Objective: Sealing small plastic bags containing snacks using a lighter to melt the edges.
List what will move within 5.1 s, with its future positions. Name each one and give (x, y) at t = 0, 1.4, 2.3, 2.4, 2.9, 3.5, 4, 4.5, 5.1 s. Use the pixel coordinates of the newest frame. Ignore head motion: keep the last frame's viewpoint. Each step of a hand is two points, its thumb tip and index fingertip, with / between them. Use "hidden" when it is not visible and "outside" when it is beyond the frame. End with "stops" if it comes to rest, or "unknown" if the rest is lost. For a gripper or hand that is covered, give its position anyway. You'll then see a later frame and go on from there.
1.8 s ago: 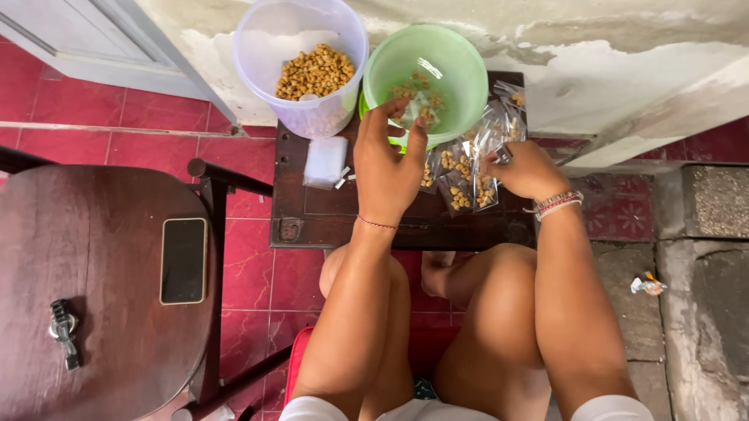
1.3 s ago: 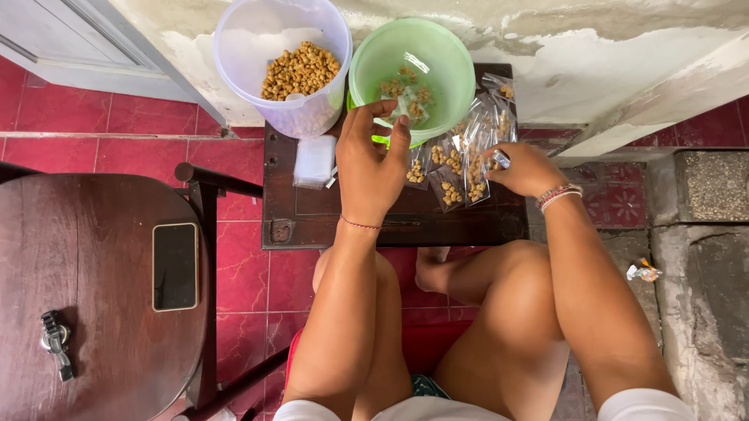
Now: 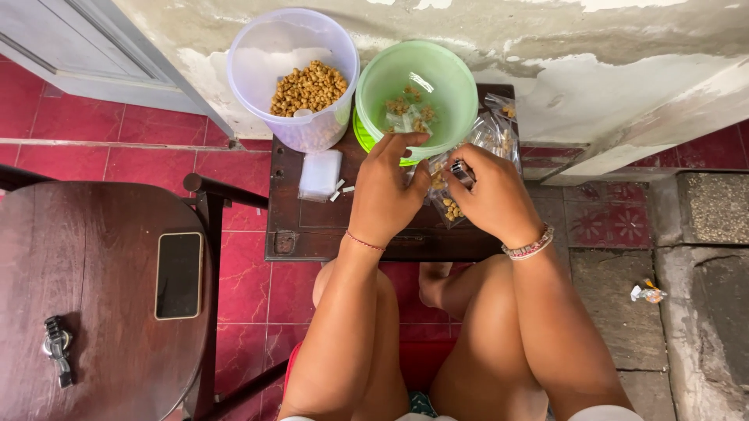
small silver stapler: (461, 171) (490, 154) (490, 158) (493, 158) (498, 156) (479, 159) (490, 158) stops
small clear bag of peanuts: (438, 178) (433, 171) (435, 173) (435, 173) (437, 167) (433, 160) (435, 168) stops
left hand: (423, 165)/(426, 139) (412, 154)/(411, 150) (415, 156)/(421, 146) (414, 155)/(420, 146) (415, 154)/(420, 147) (411, 154)/(418, 147) (411, 154)/(419, 148) (412, 151)/(425, 154) (420, 154)/(430, 149)
right hand: (446, 172)/(451, 167) (454, 155)/(464, 145) (457, 153)/(459, 147) (458, 153)/(460, 146) (463, 149)/(466, 141) (458, 153)/(457, 150) (463, 153)/(466, 151) (463, 155)/(466, 152) (461, 158)/(462, 147)

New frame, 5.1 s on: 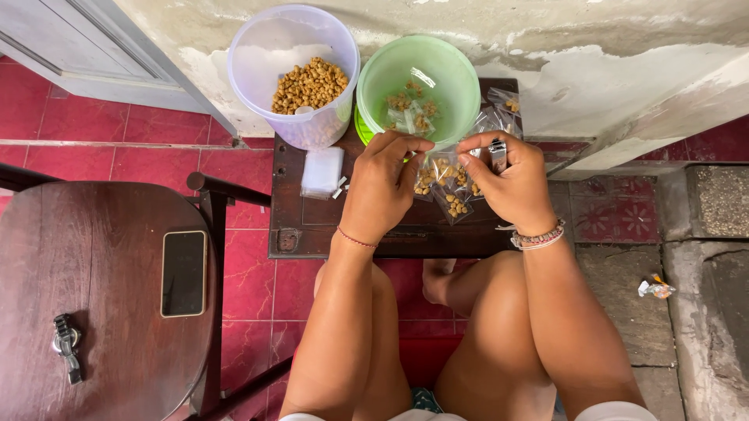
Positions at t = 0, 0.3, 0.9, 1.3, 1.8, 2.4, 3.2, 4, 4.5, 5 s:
small silver stapler: (497, 153) (486, 155) (485, 157) (499, 153) (494, 153) (514, 153) stops
small clear bag of peanuts: (441, 167) (441, 163) (442, 164) (440, 163) (437, 166) (469, 182) (469, 188) stops
left hand: (421, 152)/(431, 147) (423, 159)/(430, 150) (425, 160)/(431, 156) (450, 168)/(438, 139) (443, 166)/(435, 160) (467, 184)/(465, 178) (479, 187)/(472, 179) (485, 191)/(476, 180) (491, 189)/(478, 173) (479, 186)/(463, 176)
right hand: (463, 155)/(464, 144) (463, 160)/(461, 148) (461, 157)/(459, 153) (466, 151)/(464, 146) (466, 150)/(459, 148) (539, 117)/(513, 142) (546, 119)/(504, 146) (551, 114)/(512, 147) stops

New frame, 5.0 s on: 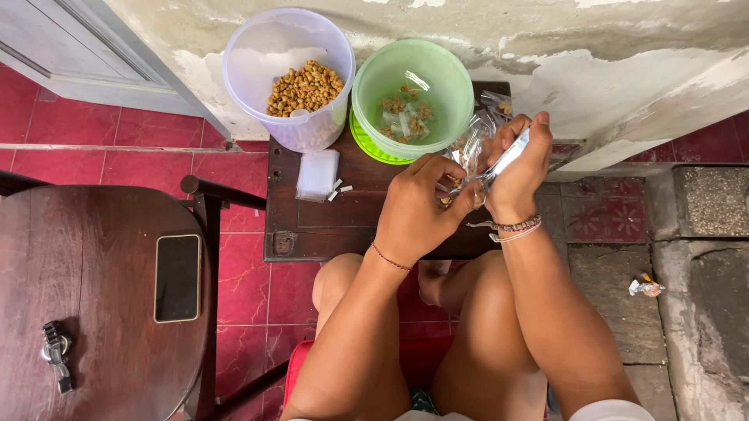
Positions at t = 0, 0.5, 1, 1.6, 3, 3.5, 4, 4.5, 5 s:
small silver stapler: (508, 154) (505, 155) (489, 159) (496, 157) (508, 165) (509, 165) (510, 166) (508, 163) (509, 156)
left hand: (475, 187)/(459, 177) (469, 185)/(462, 183) (458, 181)/(453, 182) (468, 186)/(463, 188) (472, 193)/(477, 189) (474, 194)/(479, 191) (478, 196)/(481, 193) (480, 194)/(478, 189) (451, 182)/(447, 176)
right hand: (548, 114)/(509, 148) (541, 116)/(504, 149) (528, 122)/(485, 151) (533, 121)/(490, 153) (551, 121)/(506, 155) (551, 122)/(507, 157) (551, 124)/(508, 161) (552, 123)/(508, 157) (553, 119)/(506, 141)

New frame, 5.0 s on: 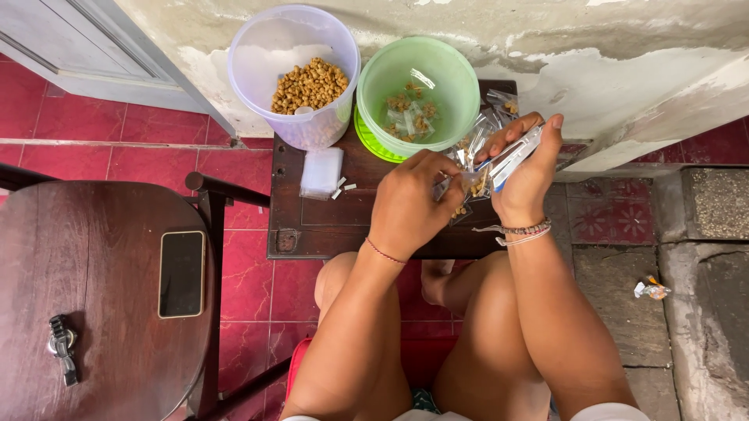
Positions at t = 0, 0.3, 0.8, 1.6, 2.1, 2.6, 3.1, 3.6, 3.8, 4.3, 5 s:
small silver stapler: (515, 156) (491, 151) (478, 152) (524, 113) (508, 162) (493, 159) (494, 157) (495, 150) (500, 149) (506, 150) (507, 150)
small clear bag of peanuts: (466, 184) (442, 169) (433, 174) (424, 96) stops
small clear bag of peanuts: hidden hidden hidden hidden hidden (481, 154) (468, 159) (441, 174) (442, 170) stops
left hand: (455, 181)/(452, 176) (421, 163)/(419, 158) (418, 156)/(414, 139) (416, 147)/(406, 122) (419, 147)/(410, 124) (420, 147)/(412, 125) (431, 161)/(424, 136) (428, 165)/(434, 157) (429, 159)/(434, 151) (425, 153)/(422, 139) (423, 155)/(429, 145)
right hand: (560, 119)/(512, 141) (473, 140)/(464, 154) (447, 164)/(444, 164) (495, 110)/(494, 104) (495, 174)/(504, 166) (485, 171)/(492, 171) (477, 167)/(481, 171) (453, 164)/(455, 153) (457, 156)/(461, 144) (464, 149)/(475, 146) (465, 148)/(468, 140)

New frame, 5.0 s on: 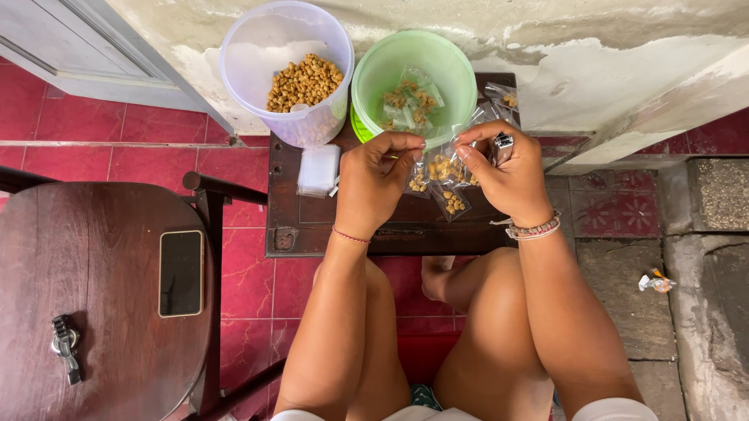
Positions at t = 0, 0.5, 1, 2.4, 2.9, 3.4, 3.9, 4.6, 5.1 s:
small silver stapler: (502, 145) (499, 149) (493, 149) (485, 147) (486, 146) (473, 150) (472, 154) (489, 154) (498, 149)
small clear bag of peanuts: (440, 164) (436, 156) (435, 155) (437, 151) (429, 152) (431, 156) (430, 156) (437, 167) (442, 165)
left hand: (416, 151)/(422, 142) (411, 146)/(417, 140) (412, 150)/(418, 144) (417, 155)/(425, 144) (402, 157)/(407, 148) (409, 158)/(415, 148) (407, 159)/(414, 148) (417, 165)/(424, 157) (418, 160)/(429, 148)
right hand: (459, 144)/(463, 135) (458, 144)/(460, 136) (459, 145)/(460, 143) (463, 150)/(461, 140) (472, 145)/(468, 136) (459, 152)/(453, 143) (454, 152)/(454, 143) (460, 159)/(458, 151) (470, 155)/(467, 149)

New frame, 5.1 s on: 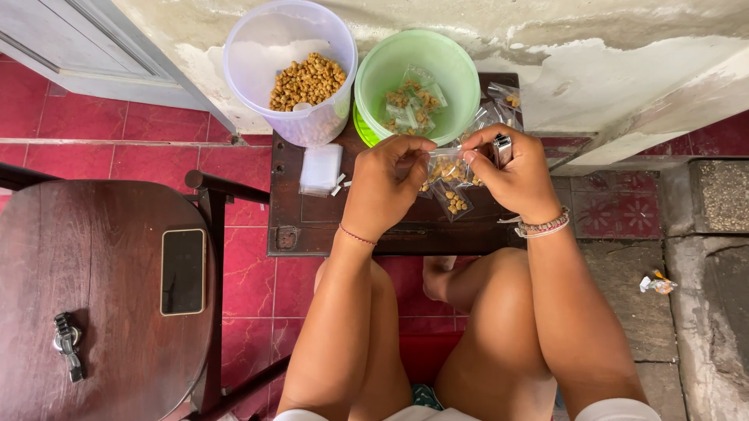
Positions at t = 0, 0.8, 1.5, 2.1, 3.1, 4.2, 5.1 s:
small silver stapler: (502, 149) (499, 149) (521, 142) (494, 147) (495, 145) (506, 142) (507, 144)
small clear bag of peanuts: (446, 165) (440, 160) (462, 167) (458, 169) (456, 175) (456, 179) (453, 182)
left hand: (422, 159)/(433, 147) (448, 165)/(441, 156) (453, 168)/(445, 165) (458, 171)/(452, 169) (460, 174)/(453, 172) (461, 171)/(458, 169) (462, 173)/(460, 175)
right hand: (473, 155)/(471, 148) (466, 153)/(465, 146) (551, 107)/(520, 121) (531, 111)/(490, 138) (533, 110)/(489, 140) (548, 108)/(502, 140) (550, 108)/(503, 140)

